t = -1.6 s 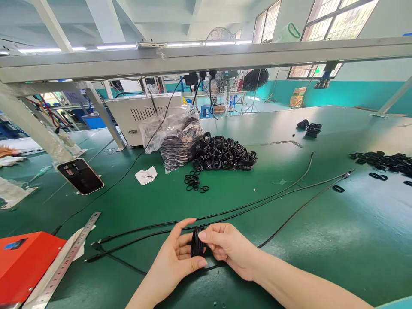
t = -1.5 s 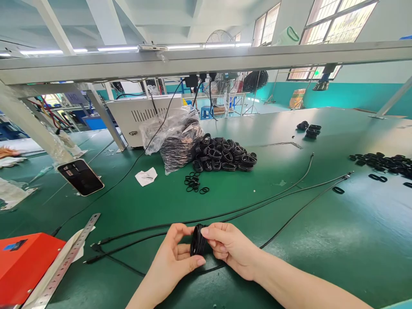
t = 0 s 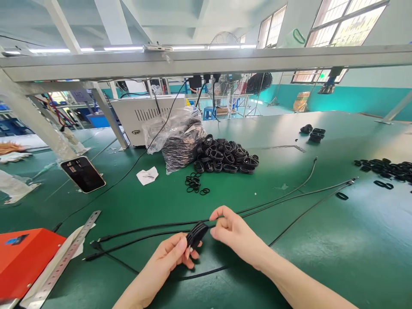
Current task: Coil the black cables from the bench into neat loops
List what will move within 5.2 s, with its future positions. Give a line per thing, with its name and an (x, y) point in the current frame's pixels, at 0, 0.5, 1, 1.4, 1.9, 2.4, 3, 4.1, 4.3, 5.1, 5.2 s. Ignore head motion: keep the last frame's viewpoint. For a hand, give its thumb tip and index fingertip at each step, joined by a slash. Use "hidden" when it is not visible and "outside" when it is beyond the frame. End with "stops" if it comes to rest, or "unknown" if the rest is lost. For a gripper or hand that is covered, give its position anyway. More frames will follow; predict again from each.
coiled black cable: (196, 234) (200, 264) (198, 259) (196, 252) (198, 236) (197, 236) (199, 237) (200, 243) (201, 238) (201, 239) (199, 241)
left hand: (189, 235)/(195, 250) (189, 251)/(186, 274) (193, 247)/(195, 271) (190, 245)/(188, 262) (195, 246)/(193, 260) (193, 243)/(191, 256) (197, 250)/(195, 259) (201, 251)/(196, 259) (199, 247)/(198, 252) (197, 243)/(195, 261) (197, 244)/(195, 262)
right hand: (209, 228)/(209, 225) (216, 263)/(217, 275) (210, 260)/(212, 270) (205, 254)/(205, 252) (204, 233)/(206, 216) (201, 237)/(208, 222) (205, 231)/(209, 221) (200, 226)/(193, 227) (212, 218)/(197, 215) (208, 228)/(197, 215) (208, 229)/(198, 222)

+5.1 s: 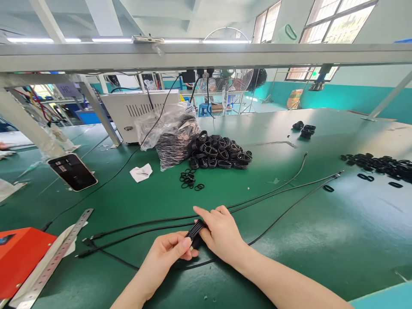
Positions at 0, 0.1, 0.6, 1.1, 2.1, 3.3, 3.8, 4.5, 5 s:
coiled black cable: (196, 233) (194, 235) (194, 245) (184, 238) (182, 236) (183, 249) (185, 252) (189, 236) (188, 237)
left hand: (191, 237)/(190, 255) (191, 238)/(190, 255) (192, 250)/(192, 235) (180, 240)/(184, 212) (172, 234)/(180, 210) (184, 265)/(189, 228) (179, 255)/(187, 217) (196, 248)/(191, 210) (194, 250)/(193, 218)
right hand: (203, 222)/(192, 211) (203, 223)/(193, 218) (202, 230)/(190, 230) (196, 244)/(188, 242) (195, 236)/(199, 236) (196, 235)/(200, 240) (196, 229)/(192, 239) (191, 235)/(199, 238) (194, 229)/(195, 240)

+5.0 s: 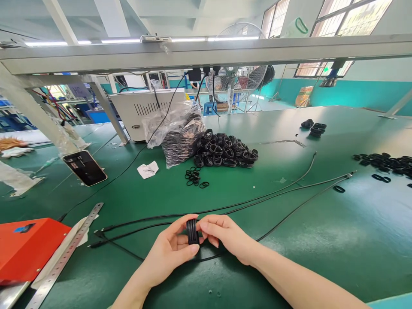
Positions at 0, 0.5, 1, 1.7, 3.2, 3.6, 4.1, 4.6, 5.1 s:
coiled black cable: (192, 233) (194, 235) (191, 235) (190, 244) (192, 234) (194, 236) (194, 238) (191, 231) (192, 232)
left hand: (198, 245)/(197, 215) (201, 246)/(198, 218) (197, 249)/(195, 218) (192, 257)/(194, 222) (201, 246)/(199, 216) (202, 252)/(199, 216) (200, 248)/(200, 219) (199, 245)/(192, 213) (202, 252)/(196, 214)
right hand: (198, 224)/(199, 236) (194, 243)/(200, 248) (199, 229)/(207, 233) (203, 222)/(201, 231) (198, 231)/(203, 240) (198, 224)/(204, 234) (189, 264)/(186, 223) (197, 230)/(200, 231) (192, 242)/(202, 246)

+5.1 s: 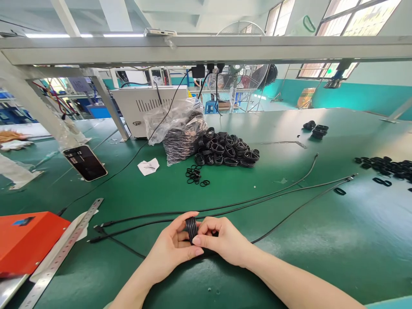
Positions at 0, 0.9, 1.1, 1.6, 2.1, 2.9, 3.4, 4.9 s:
coiled black cable: (192, 229) (187, 229) (186, 227) (190, 228) (194, 230) (196, 233) (196, 233) (184, 238)
left hand: (202, 249)/(197, 212) (182, 217)/(192, 206) (181, 218)/(186, 201) (182, 220)/(190, 205) (201, 244)/(196, 207) (200, 245)/(199, 211) (200, 243)/(201, 212) (173, 213)/(194, 212)
right hand: (193, 240)/(202, 243) (202, 219)/(199, 228) (201, 221)/(198, 228) (198, 225)/(200, 226) (197, 228)/(201, 229) (198, 232)/(207, 234) (198, 222)/(204, 233) (182, 270)/(185, 219)

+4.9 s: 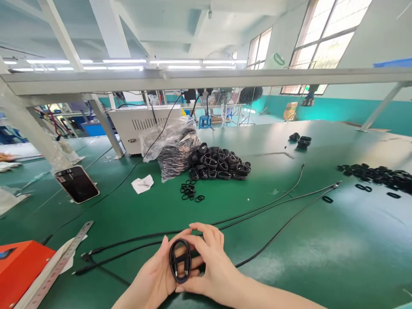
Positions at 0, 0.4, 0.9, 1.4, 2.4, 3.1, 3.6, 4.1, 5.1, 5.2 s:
coiled black cable: (180, 260) (227, 177) hidden hidden hidden hidden hidden hidden hidden hidden
long black cable: (261, 251) (261, 251) (261, 251) (215, 244) outside outside outside outside outside outside
left hand: (169, 232)/(190, 230) (162, 227)/(177, 219) (136, 269)/(141, 261) (118, 283)/(119, 284) outside outside/(85, 283) outside/(181, 298) outside/(137, 304) outside outside
right hand: (179, 298)/(182, 238) (221, 180)/(229, 175) (217, 235)/(215, 230) (222, 229)/(219, 230) (146, 303)/(155, 298) outside (172, 303)/outside unknown

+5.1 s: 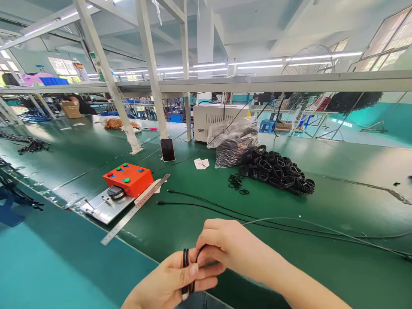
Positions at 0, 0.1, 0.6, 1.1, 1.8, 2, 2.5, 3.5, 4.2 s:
long black cable: (187, 268) (190, 268) (197, 265) (194, 264) (173, 261) (171, 255) (184, 260) (166, 249) (193, 254)
left hand: (200, 264)/(216, 255) (207, 272)/(222, 264) (219, 286)/(231, 288) (214, 279)/(228, 271) (178, 227)/(200, 222) (169, 222)/(192, 215) (191, 236)/(203, 230) (159, 222)/(177, 205) (201, 252)/(209, 238)
right hand: (205, 246)/(202, 256) (203, 245)/(194, 252) (190, 271)/(192, 272) (189, 258)/(189, 247) (198, 254)/(195, 261) (202, 282)/(196, 278) (212, 257)/(213, 263) (217, 281)/(194, 252) (218, 234)/(223, 248)

